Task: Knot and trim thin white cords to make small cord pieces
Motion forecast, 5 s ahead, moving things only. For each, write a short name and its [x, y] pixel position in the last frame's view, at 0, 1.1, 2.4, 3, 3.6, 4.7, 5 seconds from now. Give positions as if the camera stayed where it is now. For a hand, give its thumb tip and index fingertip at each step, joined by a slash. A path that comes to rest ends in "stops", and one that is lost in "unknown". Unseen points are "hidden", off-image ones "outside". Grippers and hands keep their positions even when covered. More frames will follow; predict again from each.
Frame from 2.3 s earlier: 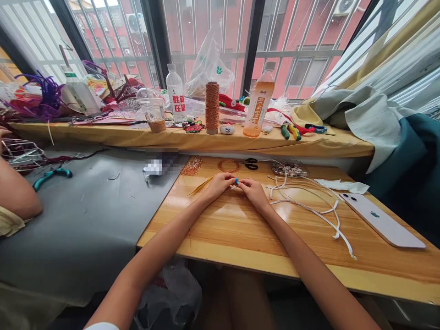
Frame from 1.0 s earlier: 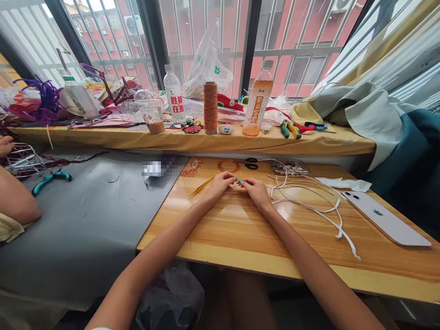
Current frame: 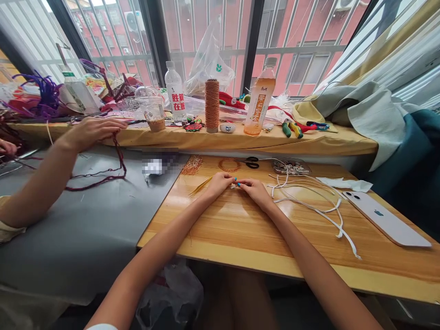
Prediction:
left hand: [234, 179]/[236, 183] [236, 181]/[239, 183] [236, 178]/[239, 176] [236, 180]/[241, 178] [235, 181]/[239, 178] [236, 182]/[241, 180] [236, 181]/[240, 169]

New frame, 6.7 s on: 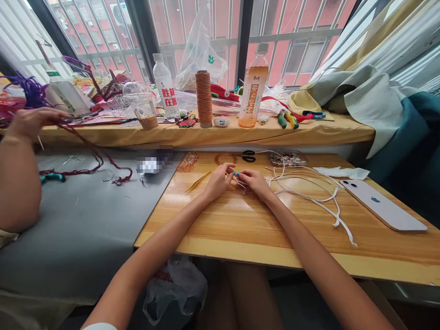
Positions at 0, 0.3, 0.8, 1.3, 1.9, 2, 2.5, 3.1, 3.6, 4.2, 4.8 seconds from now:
short white cord piece: [237, 182] [236, 181] [235, 179] [235, 181] [237, 182] [237, 182] [235, 181] [236, 178] [237, 174] [239, 169] [237, 159]
left hand: [232, 173]/[235, 167] [230, 172]/[232, 166] [234, 171]/[235, 175] [235, 172]/[234, 172] [236, 178]/[237, 176] [235, 179]/[237, 177] [233, 177]/[236, 182] [234, 176]/[232, 179] [235, 172]/[230, 176] [232, 168]/[228, 173] [228, 156]/[226, 160]
right hand: [236, 174]/[236, 177] [237, 175]/[237, 178] [239, 174]/[234, 176] [238, 177]/[232, 176] [239, 177]/[233, 175] [238, 177]/[233, 176] [237, 180]/[237, 181] [240, 175]/[239, 179] [241, 173]/[237, 174] [254, 167]/[251, 167] [253, 163]/[255, 162]

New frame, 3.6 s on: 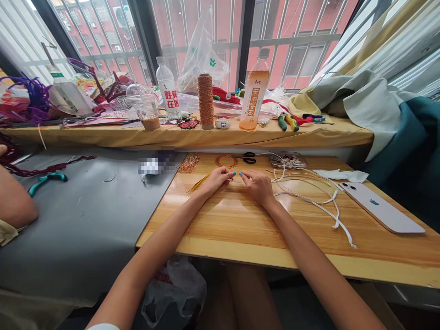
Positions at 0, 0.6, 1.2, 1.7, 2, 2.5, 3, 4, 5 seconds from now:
short white cord piece: [238, 175] [240, 170] [238, 161] [231, 173] [233, 173] [238, 168] [246, 178] [229, 180] [234, 171]
left hand: [237, 173]/[231, 177] [233, 169]/[229, 175] [230, 158]/[228, 162] [230, 164]/[226, 169] [229, 163]/[226, 169] [237, 169]/[233, 173] [243, 184]/[240, 189] [227, 166]/[224, 169] [230, 161]/[235, 163]
right hand: [242, 175]/[238, 175] [255, 169]/[252, 169] [255, 165]/[256, 164] [236, 174]/[240, 181] [232, 180]/[238, 186] [247, 170]/[248, 175] [255, 164]/[255, 169] [235, 175]/[237, 179] [252, 165]/[251, 158]

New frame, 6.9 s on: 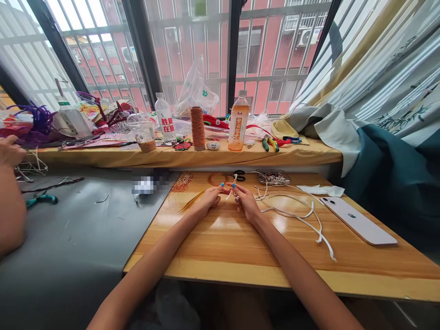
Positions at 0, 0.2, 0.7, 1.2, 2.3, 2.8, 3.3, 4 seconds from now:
short white cord piece: [232, 186] [230, 187] [214, 176] [215, 175] [213, 154] [211, 180] [215, 185] [214, 184]
black scissors: [239, 175] [239, 175] [238, 175] [240, 178] [238, 184] [240, 195] [233, 205] [233, 204]
right hand: [232, 186]/[228, 184] [231, 186]/[225, 184] [238, 181]/[240, 174] [240, 182]/[245, 177] [242, 188]/[242, 184] [238, 197]/[230, 192] [229, 208]/[226, 212] [225, 207]/[231, 211]

